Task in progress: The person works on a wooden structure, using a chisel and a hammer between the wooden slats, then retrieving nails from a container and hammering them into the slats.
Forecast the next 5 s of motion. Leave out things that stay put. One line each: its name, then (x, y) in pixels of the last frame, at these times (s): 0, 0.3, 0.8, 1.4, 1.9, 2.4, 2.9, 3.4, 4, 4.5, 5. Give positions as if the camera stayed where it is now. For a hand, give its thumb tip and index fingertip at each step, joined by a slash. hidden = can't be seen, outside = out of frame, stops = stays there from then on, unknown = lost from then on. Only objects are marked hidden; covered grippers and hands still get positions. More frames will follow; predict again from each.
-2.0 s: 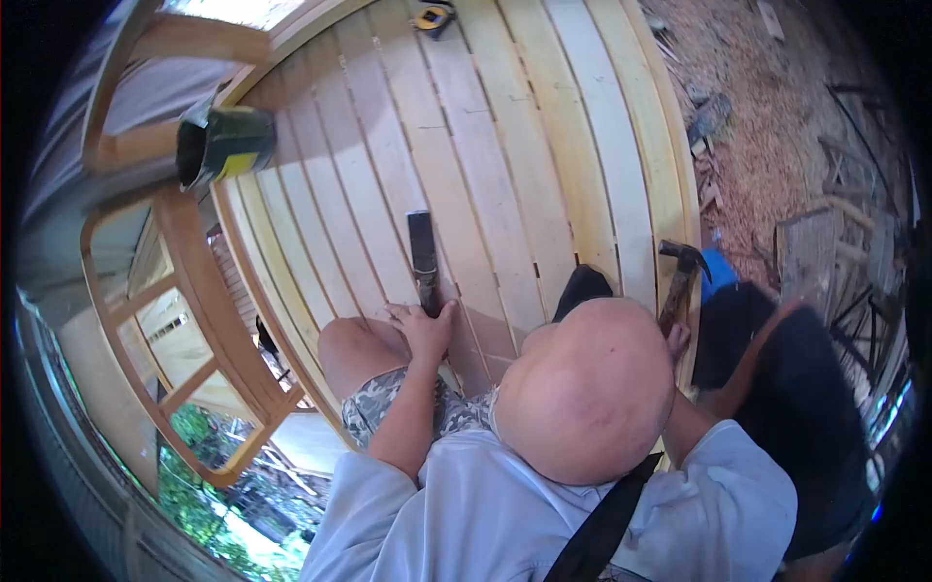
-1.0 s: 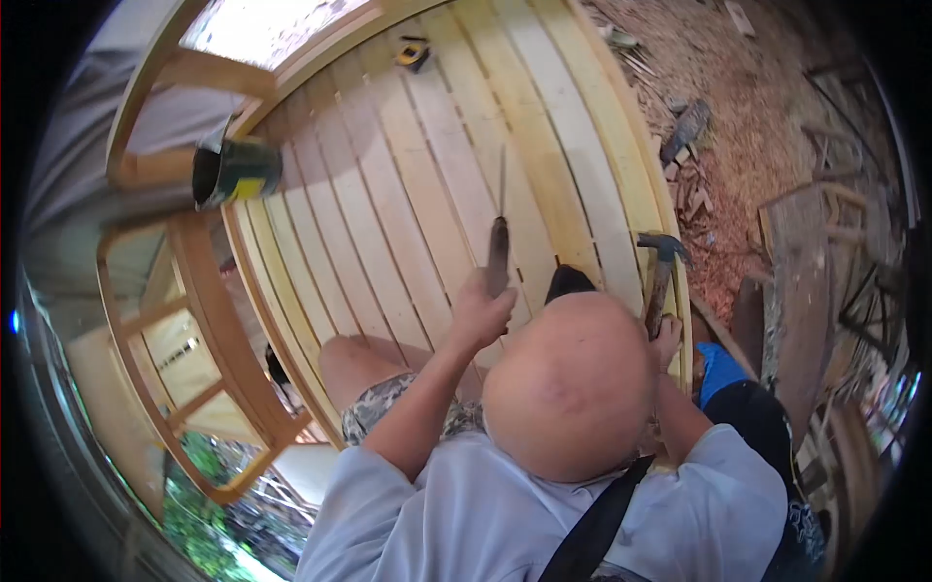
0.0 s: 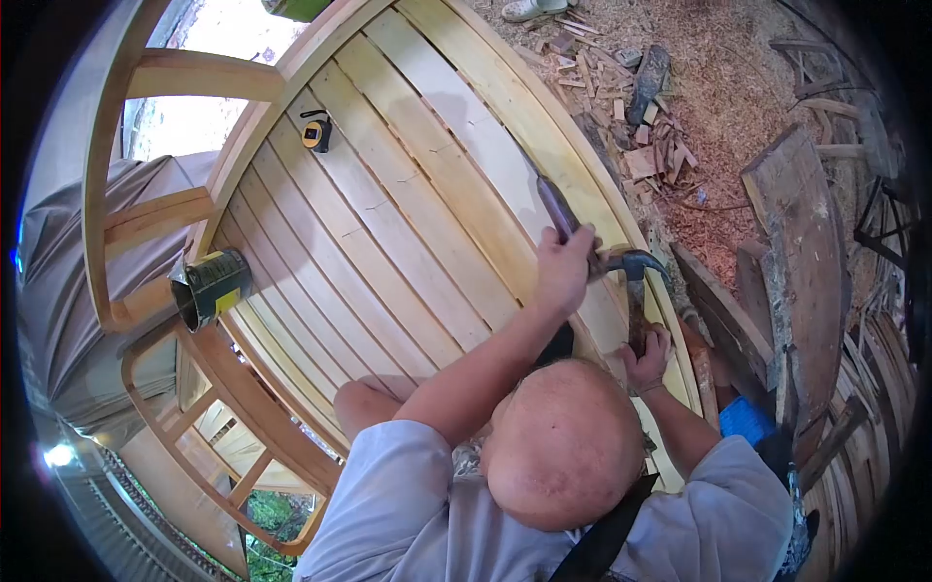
wooden-handled chisel blade: (552, 198) (553, 213) (548, 222) (544, 224) (544, 219) (543, 218) (542, 221) (546, 222) (492, 231) (494, 236) (488, 255)
claw hammer: (635, 291) (636, 289) (636, 288) (571, 142) (521, 146) (510, 118) (481, 128) (573, 88) (635, 169) (604, 166) (578, 176)
left hand: (590, 230)/(581, 233) (590, 249)/(587, 252) (582, 275)/(581, 265) (575, 277)/(578, 266) (577, 273)/(579, 267) (575, 275)/(584, 269) (574, 272)/(581, 267) (578, 272)/(580, 264) (539, 293)/(535, 288) (526, 270)/(529, 273) (509, 300)/(508, 295)
right hand: (622, 348)/(644, 334) (621, 347)/(644, 332) (624, 346)/(644, 336) (598, 259)/(604, 259) (580, 201)/(587, 202) (577, 186)/(583, 196) (563, 205)/(567, 199) (590, 197)/(584, 197) (607, 263)/(608, 272) (595, 263)/(596, 274) (585, 266)/(586, 276)

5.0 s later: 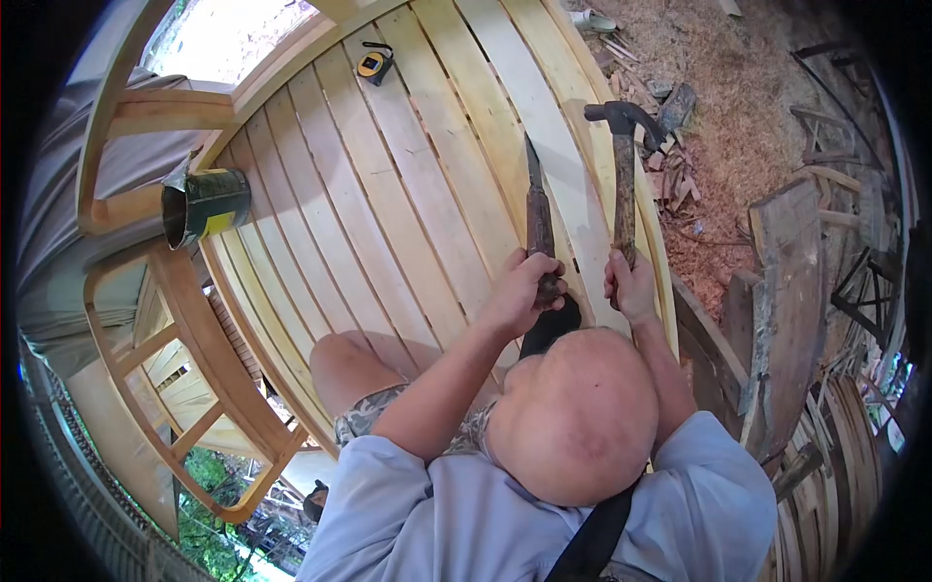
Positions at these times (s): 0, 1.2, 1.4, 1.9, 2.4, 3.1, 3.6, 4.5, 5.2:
wooden-handled chisel blade: (537, 214) (529, 213) (528, 215) (528, 214) (528, 212) (526, 219) (488, 235) (492, 231) (483, 233)
claw hammer: (623, 167) (628, 87) (536, 146) (542, 130) (541, 131) (536, 138) (555, 148) (590, 169) (513, 152)
left hand: (552, 260)/(546, 257) (537, 265)/(535, 261) (538, 267)/(534, 261) (540, 263)/(536, 258) (541, 263)/(538, 260) (542, 259)/(544, 257) (515, 292)/(510, 289) (506, 282)/(504, 279) (492, 287)/(494, 279)
right hand: (615, 250)/(611, 261) (616, 226)/(608, 229) (579, 204)/(585, 202) (583, 195)/(595, 194) (578, 196)/(588, 199) (574, 199)/(585, 205) unknown

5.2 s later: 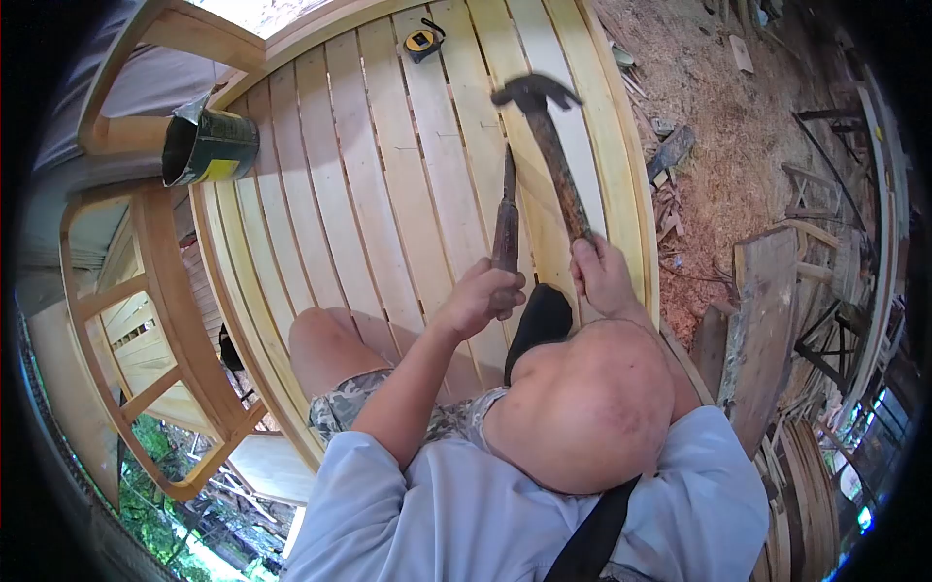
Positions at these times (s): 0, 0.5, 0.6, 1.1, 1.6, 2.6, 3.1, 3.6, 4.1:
wooden-handled chisel blade: (507, 221) (506, 223) (506, 221) (508, 221) (510, 221) (472, 234) (455, 232) stops
claw hammer: (552, 151) (504, 129) (532, 118) (589, 114) (522, 156) (588, 187) (520, 222) (524, 104) (480, 147)
left hand: (509, 274)/(508, 268) (511, 275)/(510, 271) (511, 274)/(510, 269) (513, 275)/(511, 269) (522, 271)/(518, 267) (489, 282)/(481, 282) (460, 281)/(461, 277) (451, 283)/(455, 277) (448, 285)/(456, 275)
right hand: (576, 241)/(573, 255) (547, 212)/(562, 220) (549, 223)/(557, 226) (566, 217)/(565, 221) (545, 220)/(553, 233) (585, 252)/(572, 270) (539, 282)/(526, 307) (550, 224)/(541, 234) (515, 222)/(530, 228)

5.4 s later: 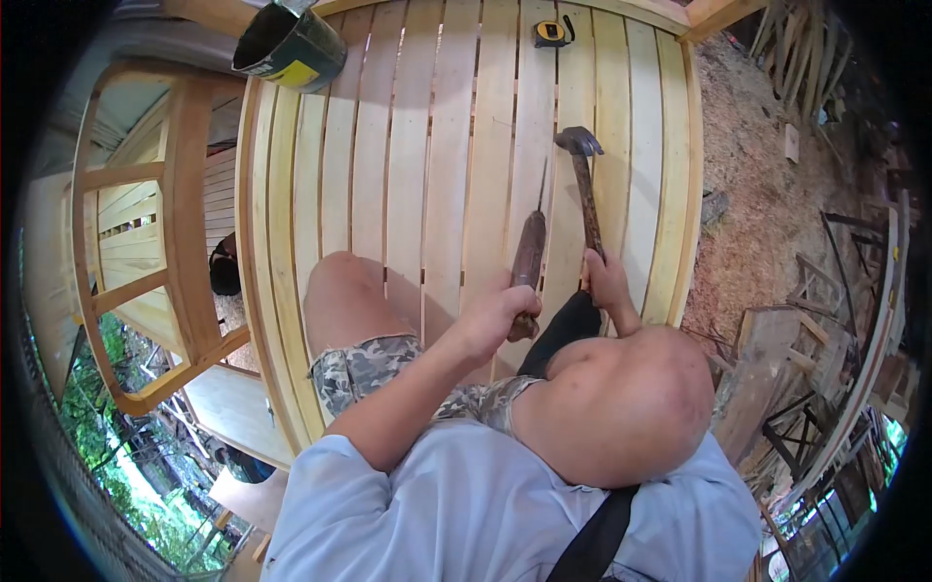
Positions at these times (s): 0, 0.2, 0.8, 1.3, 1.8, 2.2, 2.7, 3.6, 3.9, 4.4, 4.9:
wooden-handled chisel blade: (532, 239) (511, 212) (495, 205) (491, 205) (492, 204) (491, 204) (489, 204) (403, 166) (401, 138) stops
claw hammer: (585, 186) (586, 181) (587, 208) (596, 155) (528, 153) (541, 154) (531, 154) (601, 228) (610, 214) (610, 217) (603, 211)
yellow and black tape measure: (550, 32) (550, 32) (550, 32) (550, 32) (550, 32) (550, 32) (550, 32) (550, 32) (550, 32) (557, 40) (346, 146)
left hand: (536, 297)/(528, 291) (522, 270)/(513, 266) (470, 247)/(471, 251) (462, 248)/(463, 249) (459, 250)/(462, 250) (460, 249)/(464, 255) (461, 252)/(467, 252) (417, 226)/(401, 209) (408, 134)/(385, 136) (569, 62)/(552, 42) (356, 138)/(345, 153)
right hand: (586, 250)/(584, 260) (584, 245)/(584, 258) (576, 257)/(557, 274) (589, 228)/(576, 242) (554, 206)/(563, 208) (552, 213)/(560, 216) (552, 208)/(562, 214) (616, 289)/(623, 276) (625, 263)/(638, 243) (619, 248)/(636, 238) (611, 246)/(627, 239)

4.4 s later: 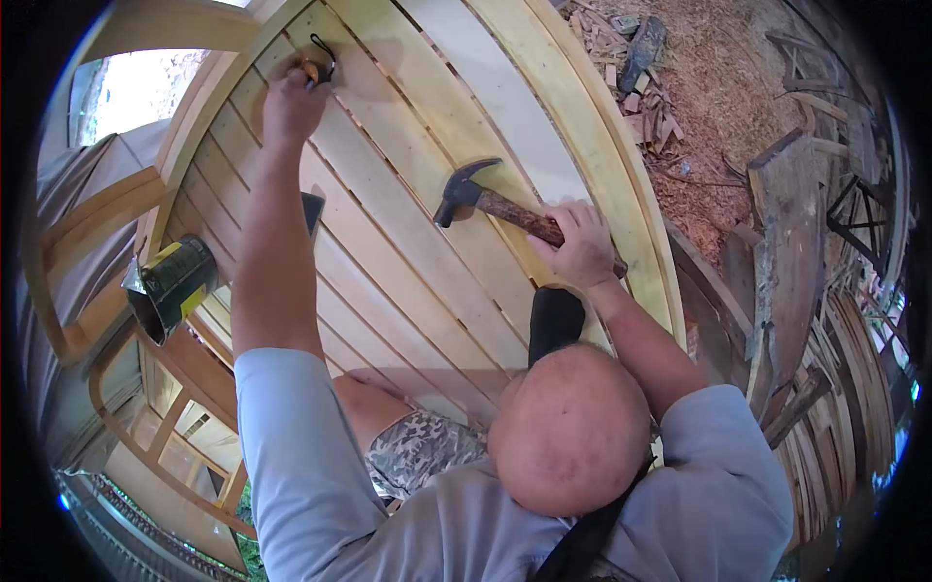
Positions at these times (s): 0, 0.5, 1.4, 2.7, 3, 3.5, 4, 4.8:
wooden-handled chisel blade: (312, 214) (312, 214) (315, 185) hidden (290, 236) stops
claw hammer: (507, 211) (501, 203) (497, 202) (501, 206) (505, 212) (442, 223) (534, 247) hidden
yellow and black tape measure: (313, 70) (266, 318) (321, 267) stops
open green tin can of nails: (172, 287) (172, 287) (172, 287) (316, 36) (478, 80) stops
left hand: (336, 87)/(308, 83) (265, 314)/(271, 323) (296, 296)/(281, 289) (306, 123)/(295, 115) (308, 117)/(290, 114) (242, 189)/(236, 209) (248, 191)/(237, 215) (240, 166)/(247, 133)
right hand: (538, 237)/(550, 214) (529, 239)/(542, 221) (526, 245)/(542, 227) (534, 243)/(551, 220) (540, 240)/(555, 210) (544, 229)/(552, 204) (551, 279)/(574, 259) (393, 458)/(384, 458)

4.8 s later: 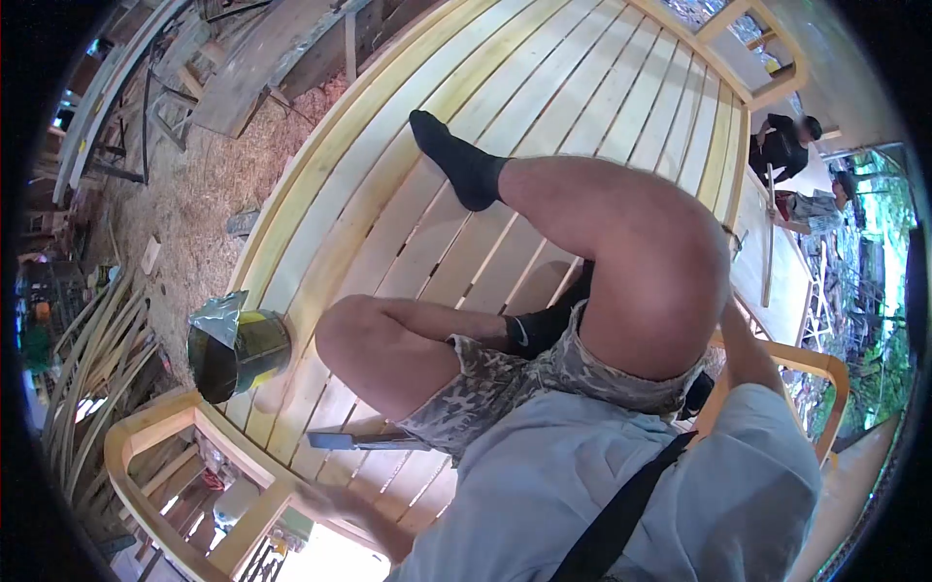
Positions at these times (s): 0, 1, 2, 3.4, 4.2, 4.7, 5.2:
claw hammer: hidden (674, 295) (664, 259) (673, 261) stops
left hand: (301, 474)/(297, 473) (261, 342)/(264, 341) (263, 339)/(268, 338) (267, 302)/(273, 304) (284, 343)/(277, 335) (294, 330)/(288, 329) (282, 333)/(278, 329)
right hand: (683, 279)/(686, 289) (634, 146)/(655, 134) (589, 140)/(616, 102) (716, 185)/(695, 164) (681, 157)/(670, 153) (682, 231)/(670, 228) (683, 237)/(672, 231)

